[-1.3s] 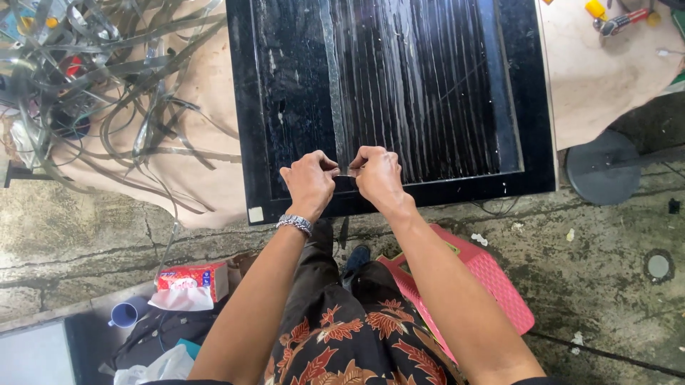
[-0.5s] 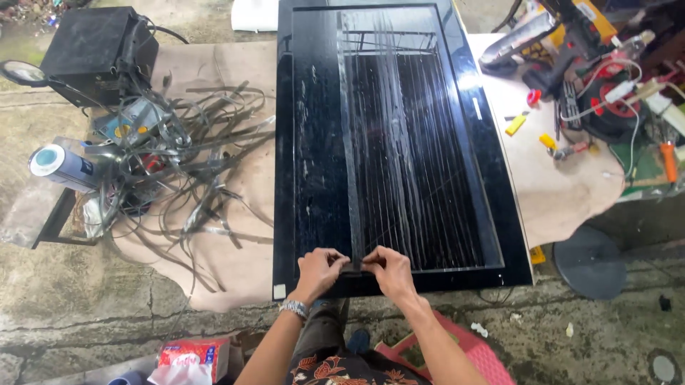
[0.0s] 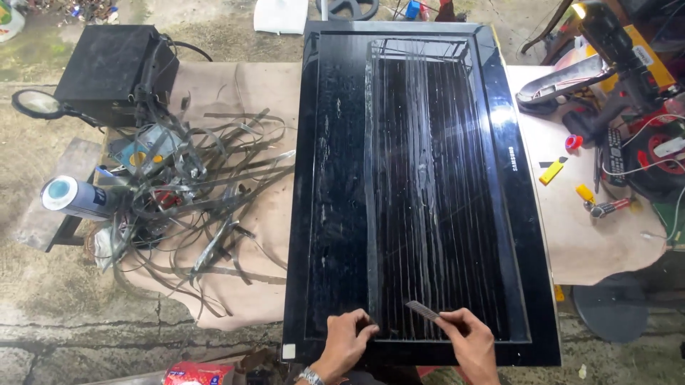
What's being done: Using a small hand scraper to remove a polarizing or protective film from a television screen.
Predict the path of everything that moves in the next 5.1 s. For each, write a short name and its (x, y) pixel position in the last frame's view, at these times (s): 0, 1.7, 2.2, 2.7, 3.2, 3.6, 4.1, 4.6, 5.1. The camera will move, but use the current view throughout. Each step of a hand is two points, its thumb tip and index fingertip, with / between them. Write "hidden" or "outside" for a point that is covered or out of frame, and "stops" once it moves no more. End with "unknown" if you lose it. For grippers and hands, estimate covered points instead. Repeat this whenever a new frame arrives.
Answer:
small metal scraper blade: (424, 311) (448, 278) (457, 304) (457, 295) (454, 301) (468, 305) (482, 299) (472, 297) (369, 209)
long gray film strip: (371, 192) (217, 201) (200, 242) (192, 261) (187, 271) hidden hidden hidden hidden
left hand: (377, 328)/(373, 332) (62, 342)/(90, 305) unknown
right hand: (437, 321)/(437, 320) (461, 290)/(459, 279) (460, 318)/(462, 312) (459, 310)/(461, 307) (459, 318)/(457, 314) (476, 317)/(476, 313) (491, 312)/(493, 310) (478, 310)/(479, 307) (375, 212)/(375, 210)

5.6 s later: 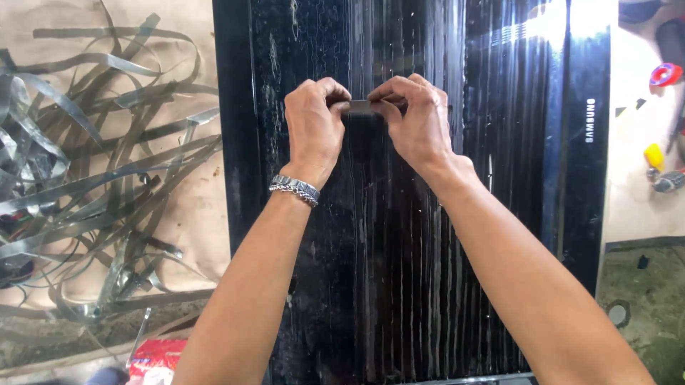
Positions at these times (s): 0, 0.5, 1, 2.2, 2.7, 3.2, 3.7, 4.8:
small metal scraper blade: (360, 107) (360, 145) (364, 189) (365, 292) (364, 321) (364, 366) outside (495, 384)
left hand: (348, 102)/(350, 100) (344, 144)/(349, 142) (351, 181)/(352, 185) (358, 283)/(352, 285) (357, 315)/(349, 317) (355, 361)/(347, 365) outside outside/(306, 373)
right hand: (380, 102)/(371, 97) (387, 142)/(373, 142) (389, 189)/(379, 189) (374, 294)/(375, 293) (381, 323)/(377, 324) (381, 371)/(377, 373) outside outside/(497, 374)

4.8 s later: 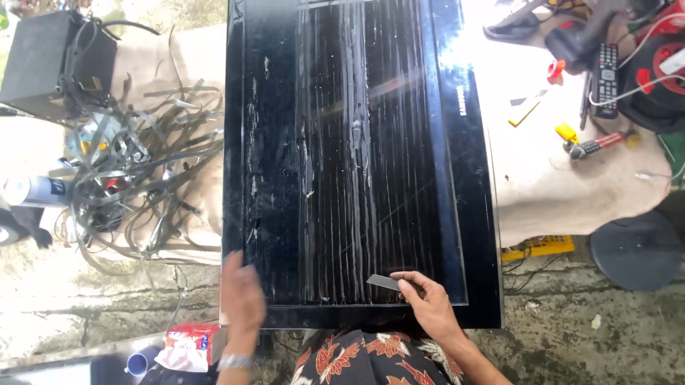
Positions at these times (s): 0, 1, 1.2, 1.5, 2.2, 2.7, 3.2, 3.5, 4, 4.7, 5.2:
small metal scraper blade: (385, 282) (262, 253) (230, 186) (238, 80) outside outside outside (298, 6) (297, 33) (295, 69) (293, 104)
long gray film strip: hidden hidden hidden hidden hidden hidden outside outside (294, 5) (288, 26) (287, 49)
left hand: (248, 267)/(244, 254) (203, 236)/(200, 211) (226, 187)/(228, 169) (235, 78)/(236, 76) outside outside outside outside (295, 31)/(293, 31) (293, 66)/(292, 64) (290, 108)/(290, 100)
right hand: (401, 281)/(390, 277) (274, 254)/(272, 254) (237, 187)/(236, 184) (242, 79)/(242, 74) outside outside outside (302, 1)/outside (299, 29)/(295, 24) (296, 65)/(294, 60) (294, 101)/(293, 98)

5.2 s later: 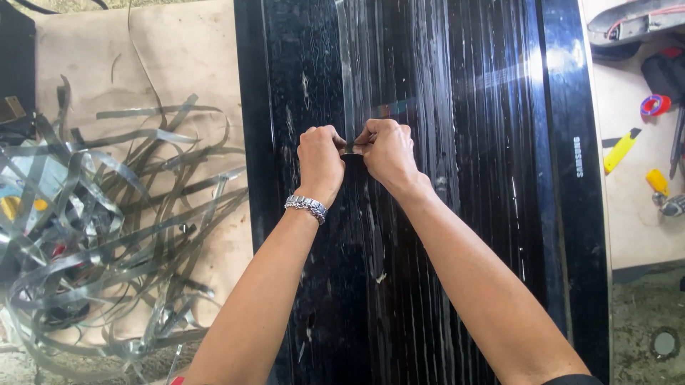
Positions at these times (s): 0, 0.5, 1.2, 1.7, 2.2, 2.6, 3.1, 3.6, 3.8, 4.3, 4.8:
small metal scraper blade: (351, 150) (353, 211) (359, 252) (363, 291) (366, 342) outside outside outside outside outside (388, 278)
long gray film strip: (346, 70) (346, 141) (350, 181) (355, 214) (360, 265) (363, 290) (364, 294) (372, 289) (364, 314) (31, 214) hidden
left hand: (342, 152)/(344, 141) (341, 214)/(346, 203) (349, 245)/(351, 243) (359, 277)/(353, 279) (362, 328)/(356, 331) (362, 370)/(355, 374) outside outside outside outside (239, 249)/(251, 197)
right hand: (355, 148)/(354, 144) (360, 210)/(358, 207) (367, 256)/(366, 254) (374, 298)/(372, 299) (376, 354)/(373, 354) outside outside outside outside outside (405, 283)/(405, 277)

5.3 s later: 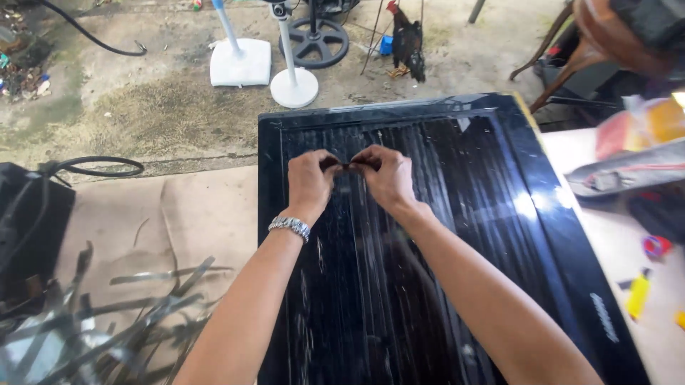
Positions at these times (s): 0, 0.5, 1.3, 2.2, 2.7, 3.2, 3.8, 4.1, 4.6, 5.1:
small metal scraper blade: (347, 166) (342, 132) (346, 159) (352, 237) (358, 274) (364, 333) outside outside outside outside
long gray film strip: hidden hidden (344, 150) (355, 243) (352, 268) (362, 293) (359, 327) (361, 359) outside outside
left hand: (339, 167)/(340, 164) (334, 128)/(336, 122) (327, 148)/(330, 150) (343, 231)/(340, 230) (344, 265)/(346, 265) (354, 329)/(355, 324) outside outside outside outside
right hand: (355, 166)/(353, 161) (352, 129)/(348, 123) (353, 157)/(351, 152) (359, 236)/(357, 233) (364, 272)/(360, 269) (370, 334)/(368, 332) outside outside outside outside

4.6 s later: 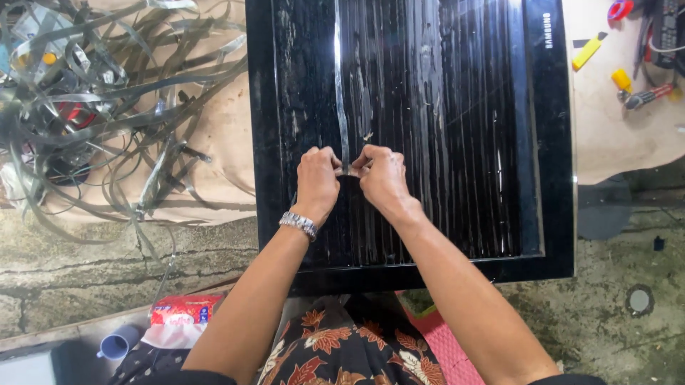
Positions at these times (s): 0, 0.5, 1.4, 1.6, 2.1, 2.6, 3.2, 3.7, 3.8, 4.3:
small metal scraper blade: (347, 172) (352, 232) (367, 278) (410, 251) (443, 214) (442, 225) (415, 295) (461, 215) (471, 208) (459, 206)
long gray film strip: (339, 80) (344, 132) (345, 117) (346, 116) (231, 83) hidden hidden hidden hidden hidden
left hand: (342, 168)/(338, 170) (341, 227)/(339, 231) (355, 252)/(354, 257) (350, 256)/(351, 266) (182, 242)/(188, 243) (23, 63)/(4, 102) (390, 246)/(408, 201) (294, 198)/(282, 163) (293, 202)/(282, 167) (300, 201)/(289, 167)
right hand: (358, 172)/(354, 169) (360, 235)/(355, 233) (378, 283)/(385, 286) (424, 265)/(427, 262) (455, 226)/(457, 212) (444, 242)/(445, 237) (412, 308)/(415, 306) (462, 232)/(463, 228) (473, 223)/(473, 221) (467, 221)/(464, 221)

